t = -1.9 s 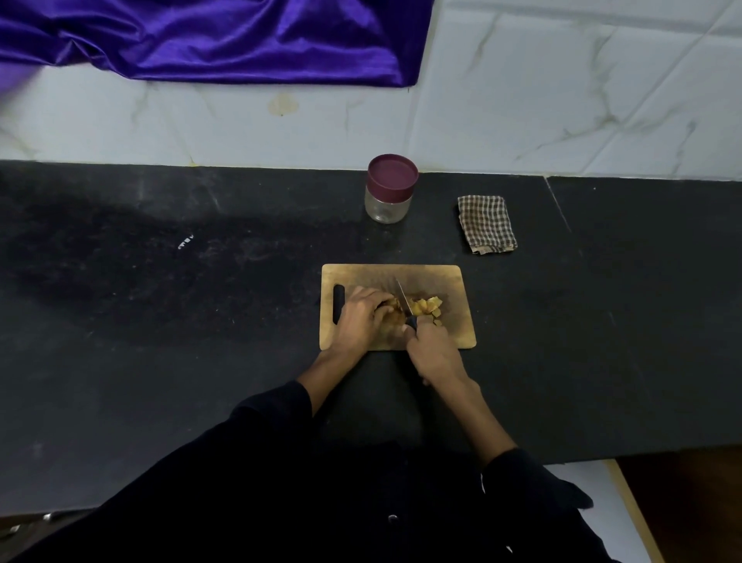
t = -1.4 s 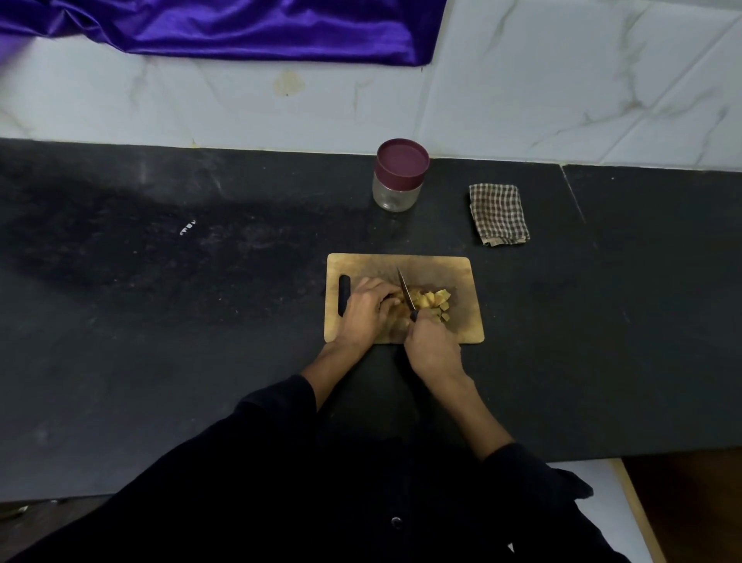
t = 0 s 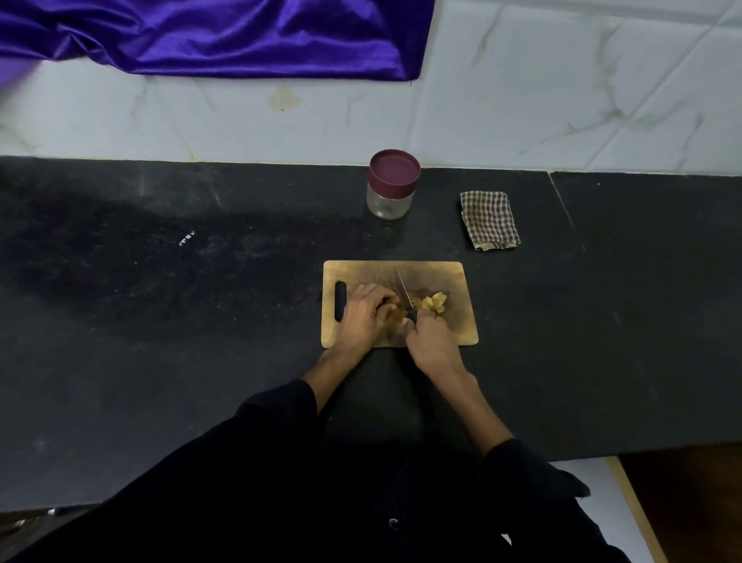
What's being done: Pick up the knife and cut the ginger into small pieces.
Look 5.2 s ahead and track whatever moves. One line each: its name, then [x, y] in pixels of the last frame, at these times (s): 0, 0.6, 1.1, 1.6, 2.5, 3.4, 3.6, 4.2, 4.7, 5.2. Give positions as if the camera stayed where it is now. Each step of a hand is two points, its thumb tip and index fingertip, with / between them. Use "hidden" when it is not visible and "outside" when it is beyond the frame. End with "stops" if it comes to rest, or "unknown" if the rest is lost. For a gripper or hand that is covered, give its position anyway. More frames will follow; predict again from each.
small knife with black handle: [409, 302] [417, 309] [407, 305] [405, 307] [398, 295] [414, 308] [416, 304] [404, 305] [401, 299] [396, 293]

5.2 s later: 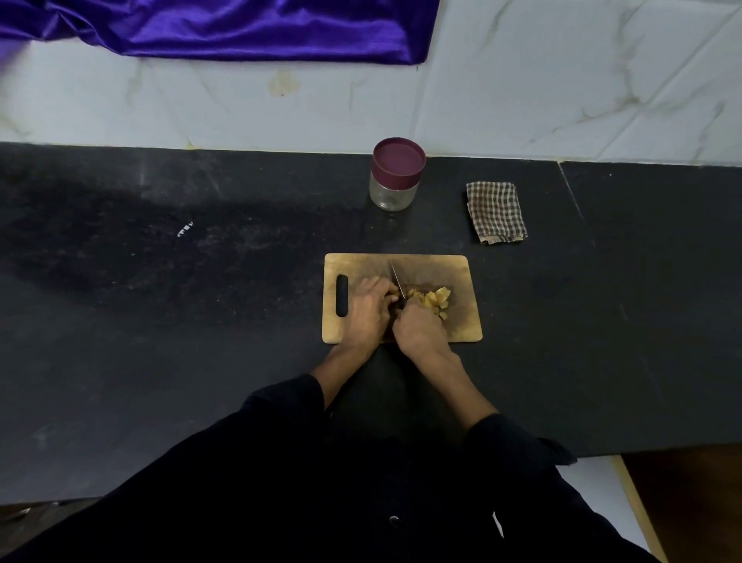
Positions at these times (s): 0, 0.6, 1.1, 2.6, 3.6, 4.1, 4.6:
small knife with black handle: [399, 288] [408, 316] [418, 303] [404, 301] [398, 291] [407, 312] [408, 302]
right hand: [398, 311]/[403, 310] [407, 335]/[410, 340] [414, 320]/[417, 327] [402, 322]/[406, 323] [398, 314]/[402, 311] [406, 329]/[411, 335] [402, 320]/[406, 324]

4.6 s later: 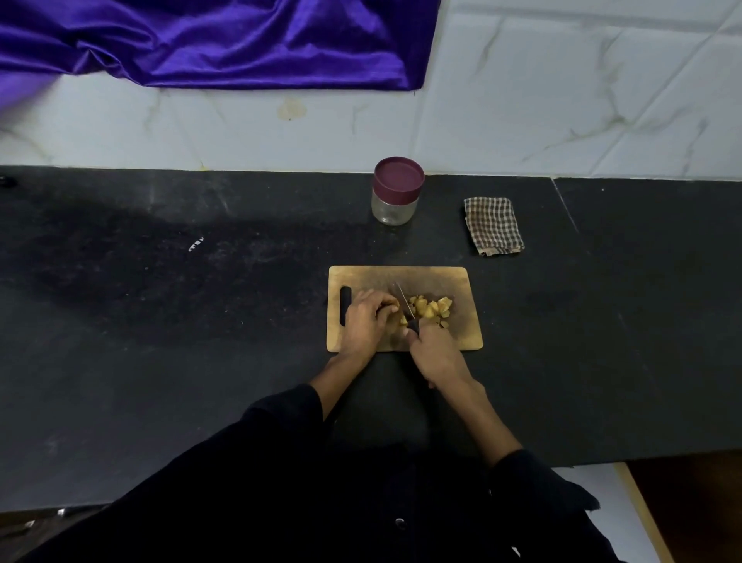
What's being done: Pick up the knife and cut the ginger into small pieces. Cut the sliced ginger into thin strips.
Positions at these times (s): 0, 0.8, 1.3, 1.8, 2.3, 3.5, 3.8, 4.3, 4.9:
small knife with black handle: [409, 311] [403, 304] [398, 301] [401, 310] [400, 309] [436, 329] [474, 326] [447, 324] [412, 303]
pile of ginger slices: [431, 309] [431, 309] [431, 309] [431, 309] [431, 309] [431, 309] [431, 309] [424, 310] [383, 301]
left hand: [388, 308]/[394, 303] [388, 307]/[392, 303] [387, 307]/[392, 303] [383, 309]/[391, 304] [383, 309]/[391, 304] [372, 297]/[381, 282] [413, 344]/[428, 326] [418, 365]/[438, 337] [369, 355]/[393, 325]
right hand: [404, 328]/[408, 332] [401, 323]/[405, 326] [401, 324]/[405, 323] [400, 333]/[406, 333] [400, 331]/[405, 329] [439, 351]/[434, 358] [476, 348]/[473, 343] [445, 346]/[447, 325] [416, 328]/[419, 310]

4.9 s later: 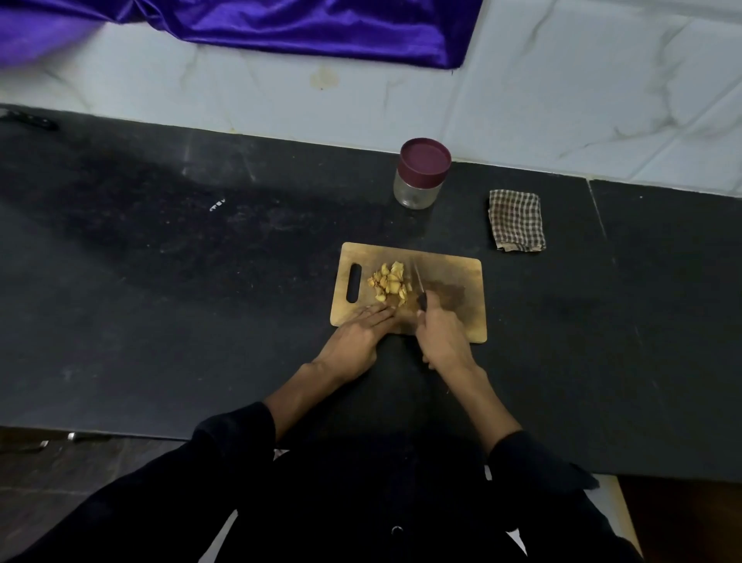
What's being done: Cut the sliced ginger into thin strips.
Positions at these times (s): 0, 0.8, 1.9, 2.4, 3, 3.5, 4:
small knife with black handle: [420, 288] [443, 299] [449, 291] [469, 295] [453, 289] [470, 294] [469, 293]
piece of ginger: hidden hidden [415, 290] [443, 295] stops
left hand: [370, 333]/[398, 307] [379, 318]/[395, 304] [408, 290]/[416, 285] [441, 287]/[444, 292] [416, 282]/[421, 283] [431, 290]/[440, 285] [436, 284]/[440, 288]
right hand: [421, 313]/[426, 296] [450, 322]/[443, 309] [457, 312]/[452, 298] [473, 315]/[464, 307] [457, 314]/[456, 300] [471, 322]/[470, 309] [471, 322]/[470, 310]

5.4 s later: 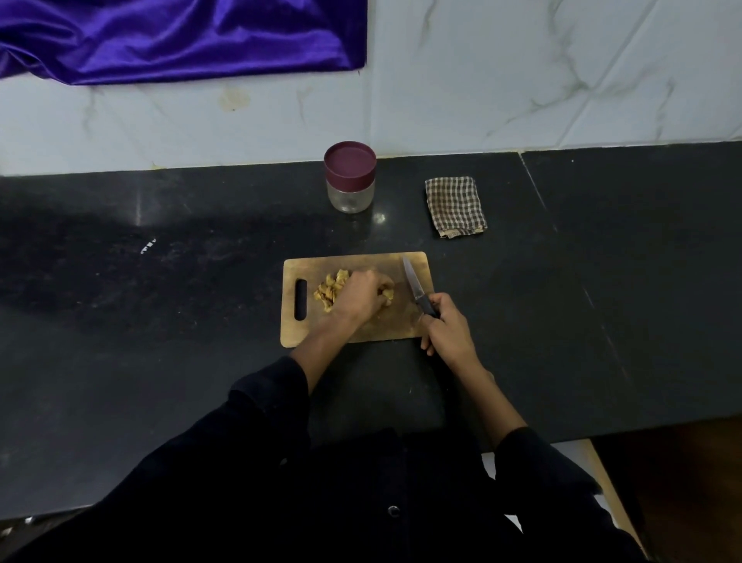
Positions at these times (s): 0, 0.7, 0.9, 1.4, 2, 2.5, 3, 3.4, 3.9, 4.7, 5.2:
small knife with black handle: [417, 289] [404, 303] [402, 302] [401, 299] [396, 297] [397, 317] [398, 322] [402, 313] [393, 300] [412, 309] [398, 303]
left hand: [386, 298]/[394, 287] [384, 296]/[388, 287] [383, 296]/[388, 285] [381, 294]/[388, 285] [379, 294]/[387, 287] [379, 297]/[382, 289] [381, 299]/[384, 288] [380, 296]/[386, 286] [378, 296]/[384, 288] [383, 300]/[386, 274] [378, 294]/[388, 285]
right hand: [426, 318]/[421, 308] [402, 321]/[400, 321] [399, 321]/[399, 323] [397, 316]/[396, 321] [394, 327]/[399, 326] [400, 347]/[404, 341] [395, 348]/[396, 355] [401, 339]/[406, 341] [391, 331]/[399, 325] [407, 326]/[410, 330] [393, 326]/[396, 331]

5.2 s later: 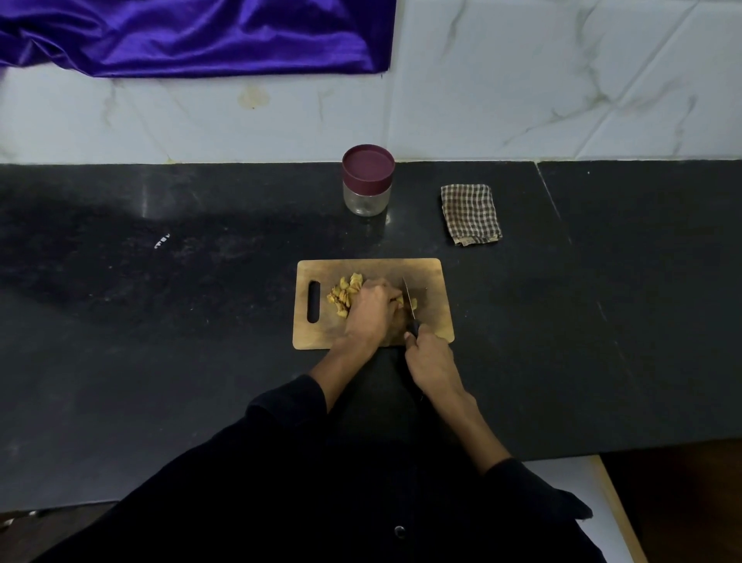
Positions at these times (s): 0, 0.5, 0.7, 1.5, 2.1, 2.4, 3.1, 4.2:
right hand: [406, 332]/[408, 338] [403, 342]/[409, 339] [407, 351]/[412, 345] [417, 336]/[420, 340] [404, 335]/[408, 336] [406, 343]/[411, 337] [417, 331]/[420, 332] [404, 345]/[410, 337]

